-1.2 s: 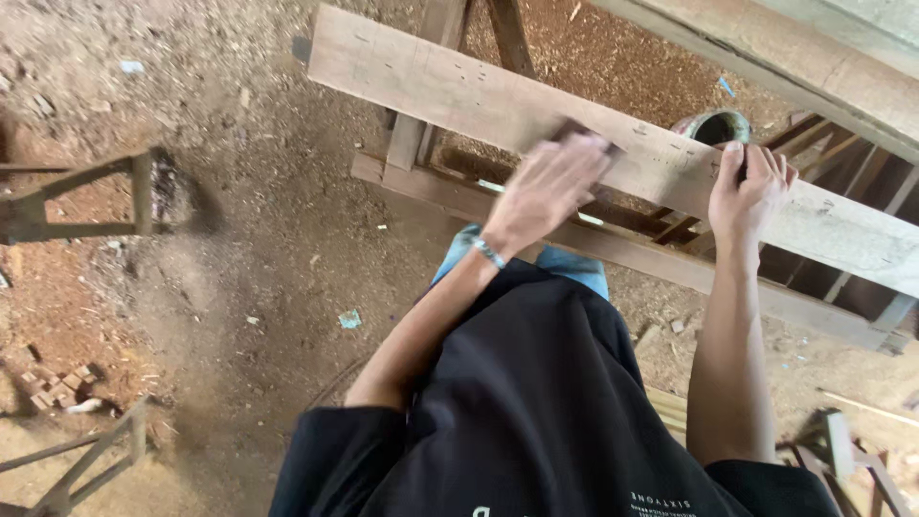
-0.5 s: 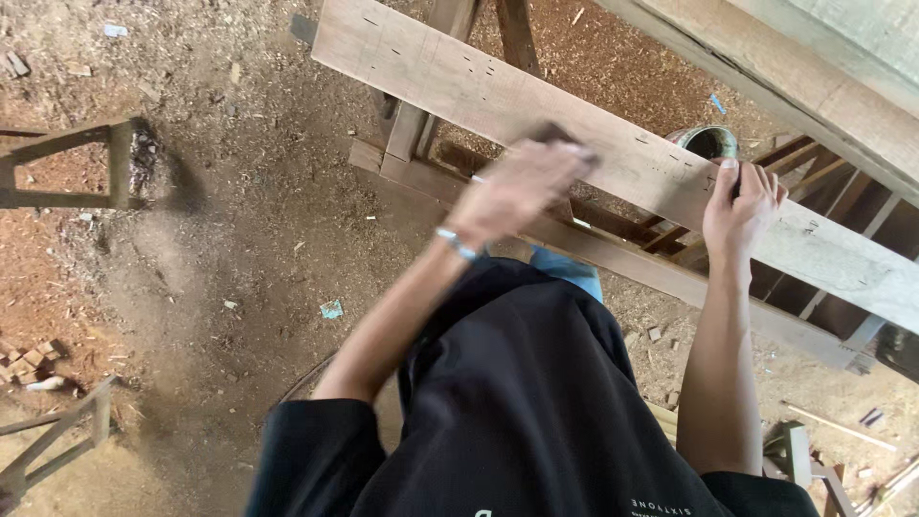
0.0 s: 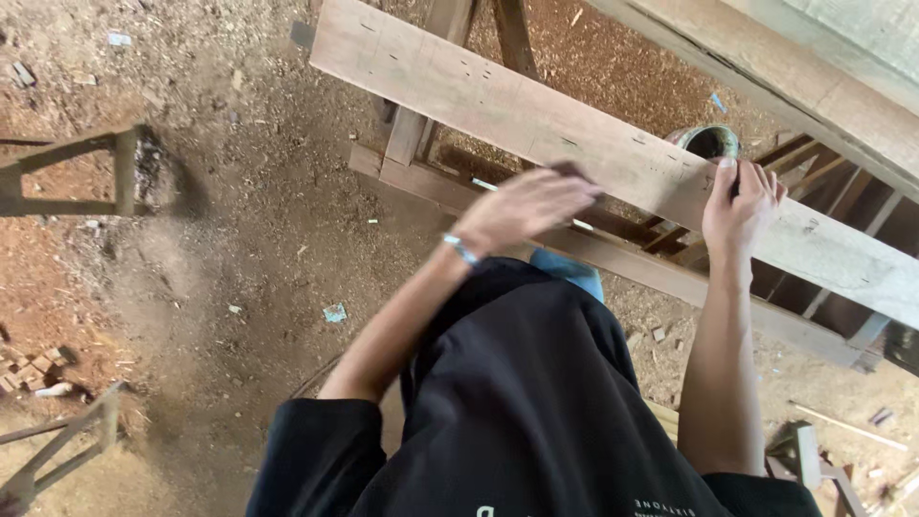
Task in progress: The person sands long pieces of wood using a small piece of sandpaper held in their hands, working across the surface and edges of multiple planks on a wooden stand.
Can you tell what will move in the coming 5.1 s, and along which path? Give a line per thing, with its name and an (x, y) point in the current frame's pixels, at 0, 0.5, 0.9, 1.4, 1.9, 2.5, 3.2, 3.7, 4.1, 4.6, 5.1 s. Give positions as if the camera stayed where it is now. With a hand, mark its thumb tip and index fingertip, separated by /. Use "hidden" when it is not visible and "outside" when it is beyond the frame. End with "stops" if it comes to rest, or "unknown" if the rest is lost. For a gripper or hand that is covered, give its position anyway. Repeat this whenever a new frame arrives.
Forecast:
small dark sandpaper piece: (572, 184) (371, 117) (373, 112) (375, 114) (382, 106) (377, 118) (357, 121) (354, 75) (349, 69) (354, 62) (348, 69)
left hand: (558, 204)/(595, 185) (390, 143)/(374, 109) (418, 118)/(399, 82) (423, 124)/(397, 84) (407, 125)/(403, 75) (382, 145)/(408, 89) (362, 140)/(380, 90) (389, 106)/(374, 47) (384, 94)/(363, 42) (384, 79)/(371, 32) (381, 80)/(364, 35)
right hand: (731, 167)/(719, 175) (734, 169)/(723, 173) (740, 166)/(730, 168) (742, 166)/(730, 175) (744, 154)/(733, 162) (726, 160)/(719, 170) (721, 140)/(736, 139) (634, 93)/(641, 105) (661, 114)/(659, 121) (669, 123)/(662, 129) (666, 125)/(665, 131)

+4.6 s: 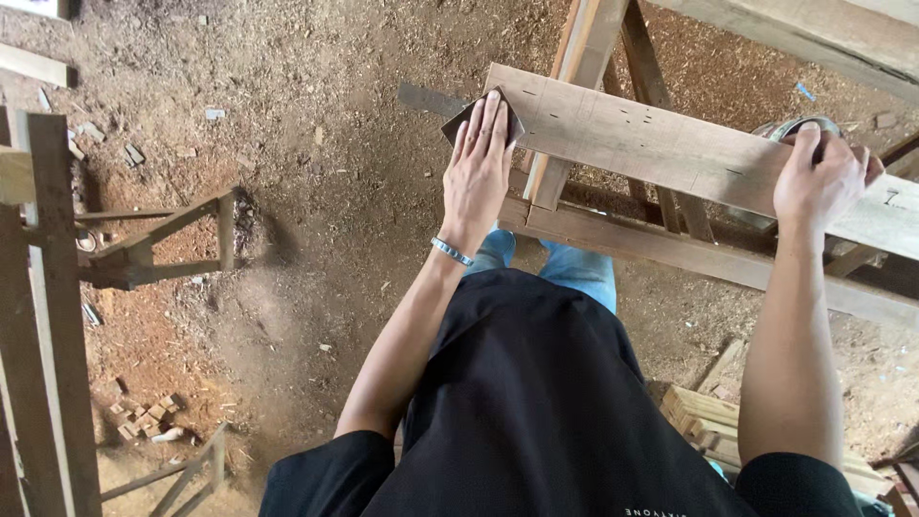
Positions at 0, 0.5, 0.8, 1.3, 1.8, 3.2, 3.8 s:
small dark sandpaper piece: (482, 125) (480, 133) (482, 67) (479, 84) (481, 80) (479, 85) (482, 131)
left hand: (511, 136)/(499, 95) (512, 140)/(494, 100) (500, 80)/(486, 44) (495, 90)/(487, 55) (490, 90)/(485, 55) (495, 96)/(482, 57) (497, 147)/(499, 107)
right hand: (815, 138)/(802, 144) (810, 140)/(804, 145) (815, 138)/(808, 137) (818, 135)/(808, 137) (818, 132)/(817, 141) (811, 156)/(812, 161) (818, 155)/(818, 154)

